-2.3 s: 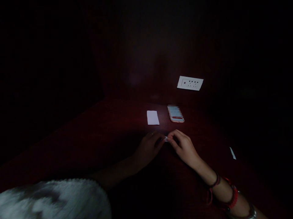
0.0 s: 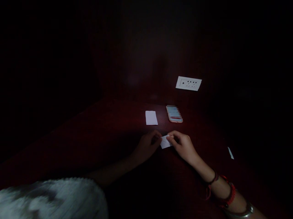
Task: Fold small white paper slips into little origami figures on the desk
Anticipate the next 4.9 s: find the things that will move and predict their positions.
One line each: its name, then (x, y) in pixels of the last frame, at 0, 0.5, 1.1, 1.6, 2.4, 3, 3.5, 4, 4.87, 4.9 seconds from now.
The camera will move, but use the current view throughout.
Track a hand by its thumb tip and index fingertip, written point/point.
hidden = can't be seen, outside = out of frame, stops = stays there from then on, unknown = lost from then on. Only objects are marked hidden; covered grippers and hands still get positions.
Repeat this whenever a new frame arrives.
small folded white paper slip: (165, 142) (164, 141) (164, 142) (165, 145) (161, 147) stops
left hand: (161, 138)/(163, 140) (163, 139)/(163, 142) (161, 140)/(161, 142) (161, 143)/(162, 141) (153, 149)/(163, 147) (150, 154)/(160, 149) (151, 152)/(161, 148) (152, 157)/(160, 149) stops
right hand: (169, 137)/(167, 139) (168, 139)/(167, 141) (168, 137)/(166, 138) (168, 140)/(167, 140) (166, 147)/(163, 149) (166, 153)/(160, 154) (166, 149)/(162, 144) (166, 149)/(160, 147) (166, 151)/(162, 151) (166, 152)/(162, 151)

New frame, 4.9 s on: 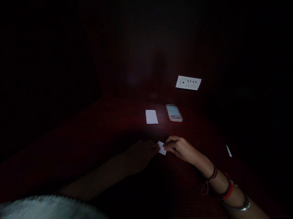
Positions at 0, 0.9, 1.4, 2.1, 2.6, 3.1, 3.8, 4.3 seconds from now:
left hand: (151, 156)/(162, 150) (151, 153)/(162, 149) (152, 152)/(162, 149) (151, 153)/(164, 148) (150, 154)/(163, 147) (151, 154)/(165, 148) (152, 154)/(165, 149) (145, 151)/(163, 149)
right hand: (167, 150)/(163, 150) (170, 151)/(164, 150) (169, 154)/(163, 147) (168, 152)/(164, 151) (169, 144)/(168, 146) (169, 143)/(168, 146) (169, 143)/(168, 144) (171, 151)/(161, 150)

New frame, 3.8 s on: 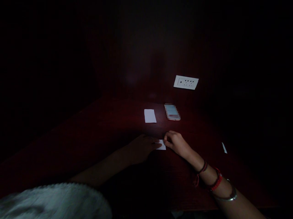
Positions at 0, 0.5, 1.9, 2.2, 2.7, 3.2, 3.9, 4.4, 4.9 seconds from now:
left hand: (150, 152)/(162, 146) (142, 148)/(160, 146) (147, 145)/(160, 145) (150, 146)/(160, 144) (148, 145)/(160, 142) (153, 148)/(160, 144) (152, 149)/(161, 143) stops
right hand: (166, 141)/(165, 142) (167, 148)/(159, 148) (164, 143)/(160, 139) (164, 142)/(161, 138) (164, 141)/(162, 140) (163, 143)/(162, 143) (165, 146)/(161, 147) (167, 147)/(161, 149) (167, 145)/(161, 146)

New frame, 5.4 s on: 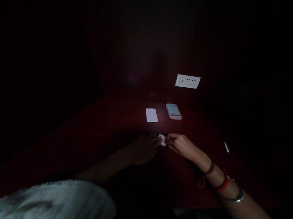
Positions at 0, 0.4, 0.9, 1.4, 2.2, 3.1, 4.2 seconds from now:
left hand: (156, 151)/(164, 140) (155, 150)/(163, 142) (154, 149)/(163, 141) (154, 148)/(164, 141) (152, 146)/(165, 143) (154, 144)/(167, 143) (151, 144)/(164, 142)
right hand: (169, 145)/(165, 145) (169, 145)/(164, 145) (169, 145)/(164, 144) (174, 140)/(169, 139) (169, 138)/(169, 141) (170, 140)/(165, 142) (171, 141)/(163, 140)

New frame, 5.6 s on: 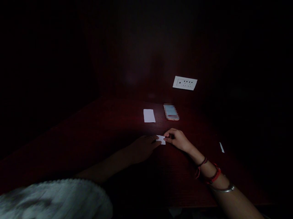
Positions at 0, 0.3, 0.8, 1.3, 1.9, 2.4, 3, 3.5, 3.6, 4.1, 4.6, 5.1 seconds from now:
left hand: (153, 148)/(162, 143) (153, 148)/(163, 143) (154, 148)/(162, 143) (153, 148)/(162, 143) (154, 148)/(162, 143) (153, 149)/(163, 143) (151, 150)/(162, 144) (151, 149)/(164, 141) (151, 148)/(163, 141) (151, 148)/(162, 143) (149, 150)/(162, 144) (158, 154)/(162, 143)
right hand: (165, 139)/(164, 138) (165, 139)/(165, 138) (165, 139)/(165, 137) (165, 139)/(164, 135) (167, 137)/(164, 136) (166, 138)/(164, 138) (166, 139)/(165, 141) (166, 142)/(163, 142) (166, 142)/(164, 144) (166, 145)/(162, 148) (167, 146)/(161, 148) (166, 144)/(161, 145)

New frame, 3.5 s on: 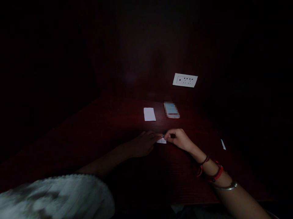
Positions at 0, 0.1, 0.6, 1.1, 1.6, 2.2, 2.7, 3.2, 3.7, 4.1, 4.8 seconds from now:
left hand: (152, 145)/(165, 138) (152, 145)/(164, 137) (152, 145)/(163, 140) (150, 147)/(162, 140) (159, 151)/(163, 140) (158, 153)/(163, 142) (158, 152)/(163, 142) (158, 151)/(162, 141) (159, 152)/(163, 141) (158, 151)/(163, 142) (157, 146)/(163, 141)

